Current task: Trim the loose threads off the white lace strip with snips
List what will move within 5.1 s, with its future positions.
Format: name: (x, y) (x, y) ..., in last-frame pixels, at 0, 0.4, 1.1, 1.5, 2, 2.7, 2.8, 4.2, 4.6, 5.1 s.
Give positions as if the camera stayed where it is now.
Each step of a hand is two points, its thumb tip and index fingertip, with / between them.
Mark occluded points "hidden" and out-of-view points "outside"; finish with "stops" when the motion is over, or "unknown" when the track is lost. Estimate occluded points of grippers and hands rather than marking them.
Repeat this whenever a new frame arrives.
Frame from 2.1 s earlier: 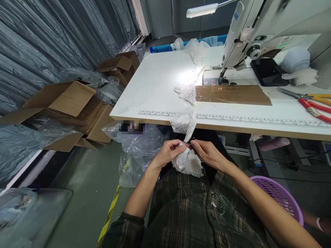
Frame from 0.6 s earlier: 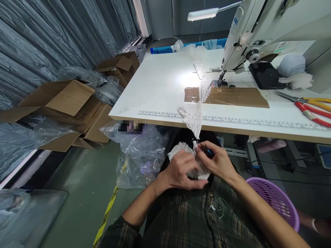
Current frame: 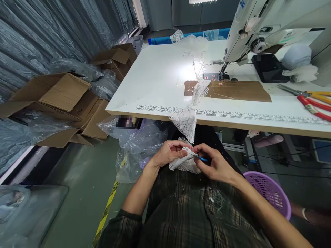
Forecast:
white lace strip: (190, 114) (189, 113) (189, 113) (190, 112) (190, 111) (197, 109) (197, 110) (201, 116) (193, 117) (192, 115)
small blue-black thread snips: (200, 158) (193, 147) (191, 144) (189, 146) (208, 136) (202, 163) (195, 144) (215, 146) (202, 176) (193, 153)
left hand: (190, 156)/(191, 150) (190, 152)/(189, 152) (189, 149)/(186, 152) (188, 149)/(185, 154) (187, 152)/(186, 140) (189, 148)/(189, 141) (188, 145)/(188, 143) (198, 150)/(190, 158) (175, 149)/(187, 142) (189, 156)/(188, 155)
right hand: (196, 162)/(191, 155) (194, 146)/(194, 153) (190, 143)/(192, 153) (188, 148)/(191, 154) (195, 137)/(198, 133) (192, 168)/(194, 168) (196, 149)/(194, 155) (199, 147)/(203, 148) (189, 176)/(190, 177) (197, 151)/(193, 160)

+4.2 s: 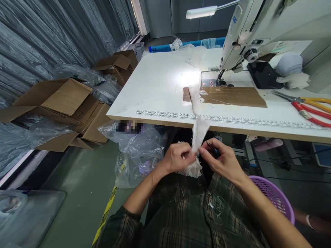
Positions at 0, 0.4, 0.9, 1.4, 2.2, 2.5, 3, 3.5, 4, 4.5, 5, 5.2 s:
white lace strip: (199, 121) (191, 122) (191, 119) (188, 111) (188, 111) (188, 111) (186, 110) (188, 115) (185, 117) (185, 116) (184, 117) (184, 114)
stack of white lace pieces: (189, 166) (189, 166) (185, 166) (185, 163) (183, 164) (187, 164) stops
small blue-black thread snips: (213, 151) (201, 181) (192, 158) (191, 156) (193, 158) (203, 154) (215, 143) (203, 139) (203, 162) (189, 146) (187, 146) (186, 144)
left hand: (197, 154)/(189, 162) (174, 154)/(186, 147) (188, 161)/(187, 160) (186, 160)/(185, 163) (188, 158)/(186, 159) (183, 139)/(180, 132) (180, 140)/(180, 139) (186, 158)/(190, 150) (190, 156)/(189, 153) (187, 149)/(186, 149) (185, 147)/(184, 150) (185, 147)/(184, 150)
right hand: (198, 152)/(202, 153) (189, 181)/(189, 182) (196, 155)/(192, 164) (190, 155)/(192, 164) (186, 161)/(189, 165) (193, 156)/(197, 156) (206, 140)/(206, 145) (191, 141)/(193, 146) (192, 164)/(189, 163) (189, 146)/(194, 156) (187, 145)/(191, 154) (186, 143)/(189, 153)

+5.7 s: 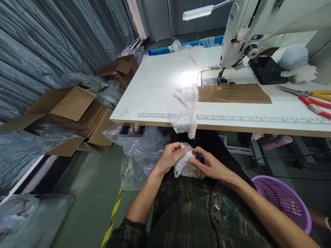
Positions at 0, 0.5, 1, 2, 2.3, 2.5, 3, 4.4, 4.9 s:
white lace strip: (186, 114) (187, 117) (188, 123) (188, 117) (189, 111) (189, 111) (186, 119) (187, 115) (197, 119)
stack of white lace pieces: (187, 164) (193, 168) (184, 172) (189, 163) (188, 163) (192, 164) (188, 162) (190, 165) (187, 153)
small blue-black thread snips: (197, 154) (211, 143) (206, 169) (189, 148) (200, 158) (220, 142) (207, 179) (202, 158) (210, 141)
left hand: (190, 150)/(190, 152) (200, 149)/(196, 156) (189, 154)/(199, 154) (190, 152)/(189, 155) (189, 151)/(189, 150) (192, 159)/(190, 147) (172, 151)/(193, 143) (192, 152)/(189, 144) (205, 166)/(200, 169)
right hand: (190, 159)/(194, 161) (198, 144)/(201, 143) (195, 172)/(192, 173) (190, 148)/(195, 158) (192, 163)/(195, 161) (205, 143)/(209, 139) (195, 185)/(195, 187) (193, 164)/(198, 162) (199, 143)/(201, 142)

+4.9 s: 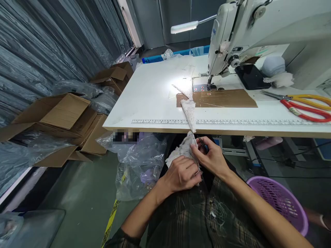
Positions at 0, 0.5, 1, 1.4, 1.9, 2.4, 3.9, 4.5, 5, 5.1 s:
white lace strip: (190, 124) (187, 122) (187, 118) (187, 115) (187, 115) (184, 123) (184, 123) (184, 123) (183, 124) (181, 132)
stack of white lace pieces: (181, 158) (186, 171) (185, 168) (184, 170) (183, 170) (183, 170) (184, 171) (183, 169) (185, 169) (184, 173)
small blue-black thread snips: (203, 146) (203, 165) (188, 150) (185, 148) (206, 152) (203, 157) (188, 156) (195, 164) (206, 144) (203, 156)
left hand: (199, 171)/(195, 174) (190, 159)/(192, 159) (185, 152)/(186, 154) (184, 152)/(184, 155) (190, 147)/(186, 140) (188, 184)/(184, 189) (187, 160)/(186, 162) (186, 160)/(187, 163) (183, 162)/(181, 150) (177, 160)/(181, 148)
right hand: (193, 148)/(195, 147) (192, 167)/(188, 166) (189, 150)/(195, 160) (184, 148)/(190, 157) (195, 155)/(198, 157) (193, 156)/(193, 162) (188, 155)/(190, 165) (187, 169)/(190, 171) (192, 145)/(196, 148) (188, 159)/(194, 164)

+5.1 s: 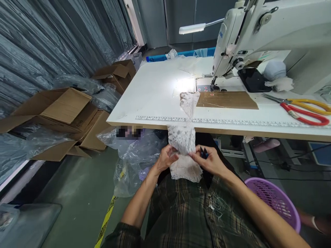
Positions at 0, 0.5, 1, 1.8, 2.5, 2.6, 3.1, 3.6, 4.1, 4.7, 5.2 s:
white lace strip: (184, 130) (185, 120) (184, 119) (184, 117) (189, 121) (185, 123) (183, 124) (185, 115) (185, 115) (185, 120) (182, 124)
stack of white lace pieces: (186, 169) (183, 167) (185, 167) (185, 169) (186, 161) (185, 166) stops
small blue-black thread snips: (204, 153) (200, 167) (183, 149) (197, 164) (204, 155) (203, 167) (197, 157) (191, 155) (191, 157) (206, 142) (198, 185)
left hand: (179, 156)/(182, 146) (186, 160)/(186, 156) (185, 155)/(184, 158) (188, 156)/(187, 153) (197, 175)/(188, 172) (188, 162)/(187, 156) (191, 161)/(190, 160) (189, 158)/(189, 159) (189, 158)/(189, 160) (190, 164)/(186, 149) (187, 158)/(188, 151)
right hand: (189, 155)/(195, 161) (191, 170)/(191, 172) (184, 151)/(189, 159) (188, 170)/(194, 169) (194, 158)/(195, 160) (192, 168)/(191, 169) (197, 156)/(194, 166) (191, 153)/(193, 163) (190, 161)/(192, 167) (193, 144)/(194, 145) (191, 193)/(192, 195)

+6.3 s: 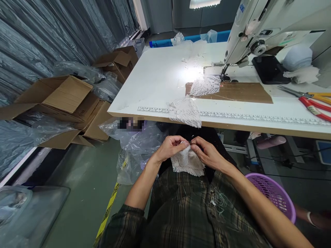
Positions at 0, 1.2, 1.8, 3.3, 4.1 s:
white lace strip: (190, 107) (193, 125) (192, 117) (192, 116) (181, 122)
stack of white lace pieces: (188, 161) (189, 168) (188, 163) (189, 163) (184, 173)
small blue-black thread snips: (191, 143) hidden (192, 145) (208, 143) (201, 183)
left hand: (190, 146)/(188, 148) (189, 168)/(194, 162) (187, 150)/(189, 150) (193, 139)/(185, 136) (182, 142)/(198, 146)
right hand: (190, 147)/(193, 151) (200, 210)/(197, 212) (194, 144)/(191, 154) (199, 141)/(198, 139) (189, 191)/(192, 192)

